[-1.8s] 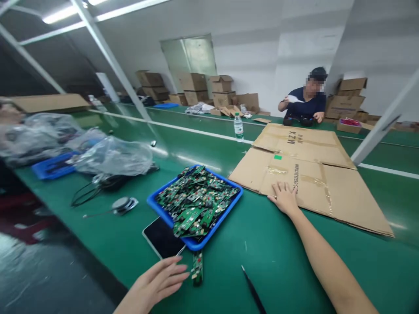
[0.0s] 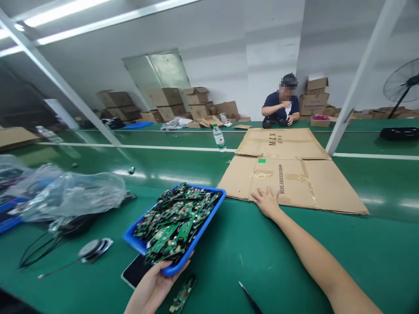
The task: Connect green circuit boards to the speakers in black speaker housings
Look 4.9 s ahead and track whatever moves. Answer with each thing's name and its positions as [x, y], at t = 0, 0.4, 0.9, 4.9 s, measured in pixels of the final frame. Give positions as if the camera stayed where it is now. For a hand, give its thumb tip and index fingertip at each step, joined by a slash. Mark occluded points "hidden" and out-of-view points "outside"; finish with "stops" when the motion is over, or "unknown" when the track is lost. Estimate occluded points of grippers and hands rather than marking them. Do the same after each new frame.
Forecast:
blue tray of circuit boards: [175, 226] [188, 214] [190, 217] [190, 217]
black speaker housing: [276, 123] [276, 123] [276, 123] [294, 153]
left hand: [175, 260]/[175, 247] [199, 241]/[202, 229] [213, 238]/[213, 240] unknown
right hand: [253, 199]/[251, 193] [253, 200]/[251, 193] [253, 199]/[251, 194] [298, 177]/[299, 168]

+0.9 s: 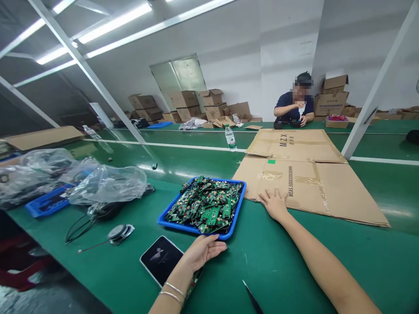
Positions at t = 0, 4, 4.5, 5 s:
green circuit board: [194, 281] [194, 281] [190, 283] [186, 286]
black speaker housing: [288, 124] [306, 155] [307, 162] [304, 204]
right hand: [260, 200]/[259, 194] [309, 180]/[311, 171] [297, 175]/[301, 171] [313, 203]/[310, 206]

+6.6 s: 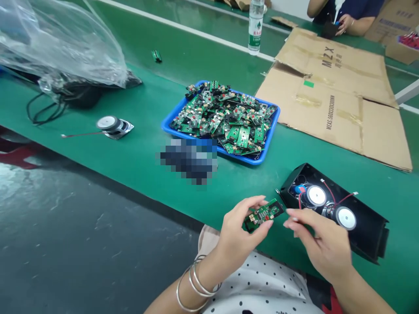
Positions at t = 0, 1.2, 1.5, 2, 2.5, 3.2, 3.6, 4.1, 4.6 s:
green circuit board: [263, 215] [266, 217] [268, 217] [273, 216] [283, 218] [287, 231] [298, 207] [301, 209] [307, 218]
left hand: [269, 220]/[268, 200] [267, 223]/[278, 202] [273, 225]/[283, 205] [284, 231]/[287, 199] [285, 236]/[285, 187] [320, 239]/[314, 224] [332, 208]/[325, 195] [329, 208]/[333, 192] [330, 212]/[351, 211]
right hand: [295, 223]/[288, 212] [286, 216]/[281, 222] [286, 216]/[282, 224] [289, 210]/[285, 220] [294, 211]/[292, 230] [337, 202]/[329, 186] [345, 212]/[335, 212] [341, 212]/[325, 213] [342, 208]/[335, 215]

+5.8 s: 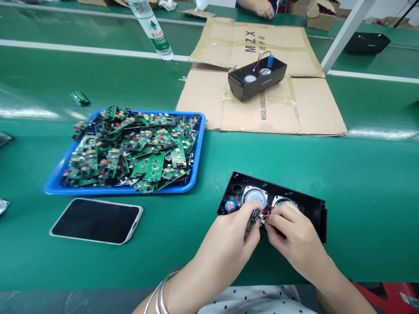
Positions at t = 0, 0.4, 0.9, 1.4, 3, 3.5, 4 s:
black tweezers: hidden hidden hidden hidden [242, 230] [147, 196] [31, 154]
left hand: [255, 221]/[265, 214] [256, 221]/[269, 213] [257, 221]/[271, 209] [257, 225]/[269, 213] [244, 237]/[244, 237] [38, 168]/[50, 162] [28, 145]/[37, 147]
right hand: [268, 223]/[265, 232] [268, 224]/[270, 238] [267, 224]/[265, 234] [268, 221]/[259, 214] unknown

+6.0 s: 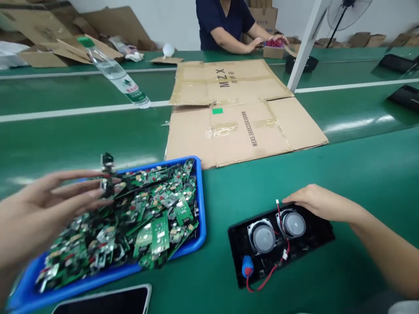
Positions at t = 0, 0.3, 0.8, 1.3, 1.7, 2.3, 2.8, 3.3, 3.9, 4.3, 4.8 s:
green circuit board: hidden outside outside outside [215, 312] outside outside outside outside outside outside
right hand: [294, 200]/[281, 205] [310, 222]/[302, 220] [291, 271]/[291, 276] outside [277, 296]/[275, 303] outside outside outside outside outside [293, 248]/[284, 252]

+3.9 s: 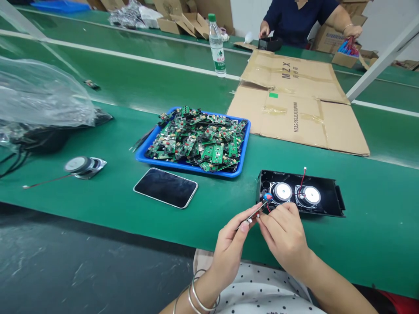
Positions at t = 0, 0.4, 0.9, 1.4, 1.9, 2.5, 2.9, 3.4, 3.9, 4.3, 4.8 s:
green circuit board: [253, 215] [252, 217] [284, 231] [289, 195] [294, 192] [298, 196] [294, 192] [286, 185] [290, 188] [293, 195] [298, 196]
left hand: [246, 222]/[256, 210] [248, 227]/[248, 217] [285, 235]/[278, 223] [287, 206]/[288, 183] [291, 200]/[291, 176] [290, 201]/[304, 192] [288, 198]/[298, 187] [285, 190]/[281, 176] [287, 194]/[290, 178] [290, 196]/[298, 184] [291, 200]/[305, 192]
right hand: [264, 218]/[257, 224] [260, 225]/[258, 233] [305, 198]/[298, 199] [307, 199]/[300, 199] [305, 202]/[308, 204] [297, 201]/[292, 198] [297, 197]/[294, 190] [306, 197]/[303, 194] [300, 198]/[299, 202] [298, 198]/[294, 201] [299, 198]/[296, 205]

